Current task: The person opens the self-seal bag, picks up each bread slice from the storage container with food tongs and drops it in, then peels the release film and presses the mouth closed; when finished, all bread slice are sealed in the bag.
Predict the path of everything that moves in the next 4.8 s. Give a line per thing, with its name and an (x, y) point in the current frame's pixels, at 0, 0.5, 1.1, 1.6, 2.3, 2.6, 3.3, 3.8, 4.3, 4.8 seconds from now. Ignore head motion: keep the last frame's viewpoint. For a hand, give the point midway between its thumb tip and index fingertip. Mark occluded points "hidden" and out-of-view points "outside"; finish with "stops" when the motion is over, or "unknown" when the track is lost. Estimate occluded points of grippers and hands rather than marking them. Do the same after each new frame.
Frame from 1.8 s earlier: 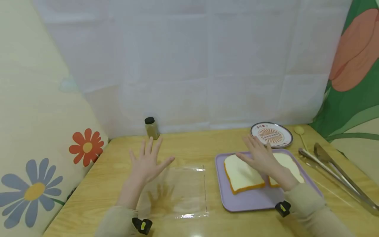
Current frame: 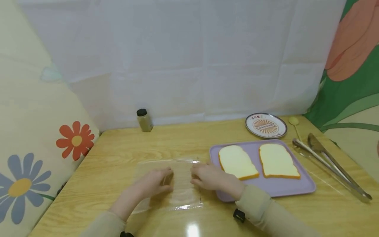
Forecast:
clear plastic self-seal bag: (168, 185) (166, 183) (164, 182) (164, 181) (164, 181) (164, 180) (164, 180) (163, 179) (163, 178) (167, 173)
left hand: (162, 178) (158, 177) (156, 182) (156, 181) (156, 177) (158, 174) (157, 172) (160, 168) (154, 162) (156, 168)
right hand: (182, 179) (182, 181) (180, 178) (179, 177) (179, 176) (179, 176) (179, 175) (179, 176) (179, 175) (172, 167)

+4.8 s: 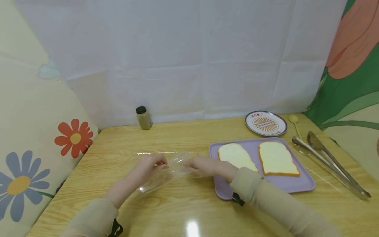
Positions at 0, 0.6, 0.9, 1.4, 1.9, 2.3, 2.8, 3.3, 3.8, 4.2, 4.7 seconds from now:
right hand: (171, 166) (165, 174) (167, 177) (168, 177) (167, 179) (167, 179) (167, 178) (167, 179) (168, 179) (170, 178) (172, 178)

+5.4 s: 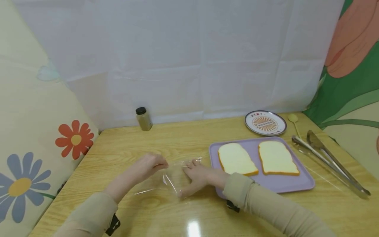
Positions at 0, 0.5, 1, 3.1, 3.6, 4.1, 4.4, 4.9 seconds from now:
metal food tongs: (329, 162) (329, 162) (329, 162) (329, 162) (330, 159) (330, 157) (333, 162) (324, 179)
left hand: (156, 167) (159, 167) (158, 163) (150, 157) stops

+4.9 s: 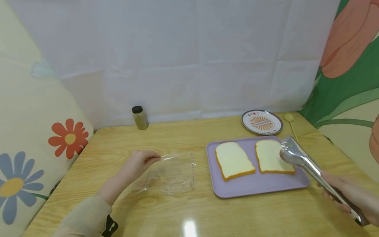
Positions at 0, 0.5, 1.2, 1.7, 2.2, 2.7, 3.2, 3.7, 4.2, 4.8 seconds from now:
metal food tongs: (320, 178) (322, 197) (317, 197) (316, 198) (312, 197) (311, 194) (309, 192) (306, 187) (300, 177) (296, 172)
right hand: (305, 181) (312, 204) (303, 202) (300, 201) (298, 204) (295, 199) (294, 197) (291, 193) (286, 182) (283, 175)

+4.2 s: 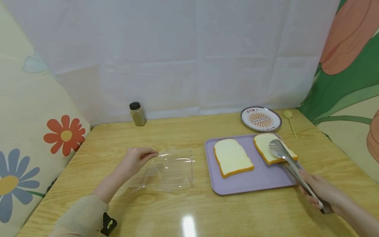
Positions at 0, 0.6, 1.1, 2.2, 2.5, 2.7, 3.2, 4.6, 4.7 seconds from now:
metal food tongs: (298, 174) (295, 169) (299, 165) (251, 165) (241, 164) (236, 165) (228, 164) (220, 167) (220, 167)
white bread slice: (274, 149) (275, 148) (276, 143) (218, 160) (207, 162) (203, 164) (197, 167) (190, 170) (189, 170)
left hand: (146, 154) (146, 157) (146, 156) (148, 157) (148, 158) (149, 158) (151, 158) (153, 156) (154, 155)
right hand: (284, 179) (281, 172) (285, 168) (240, 167) (230, 167) (226, 167) (219, 166) (213, 166) (213, 167)

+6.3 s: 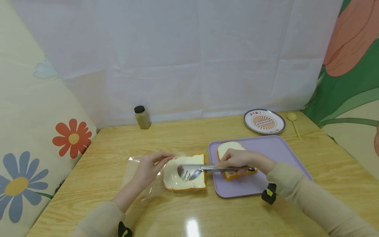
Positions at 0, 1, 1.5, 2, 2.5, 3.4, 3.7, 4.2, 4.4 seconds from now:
metal food tongs: (216, 169) (211, 165) (208, 166) (210, 165) (210, 166) (207, 167) (207, 172) (203, 168) (202, 170)
white bread slice: (185, 173) (181, 166) (178, 167) (181, 167) (180, 169) (176, 169) (176, 173) (172, 169) (171, 170)
right hand: (209, 169) (203, 166) (200, 167) (202, 165) (202, 167) (199, 169) (198, 172) (194, 170) (193, 171)

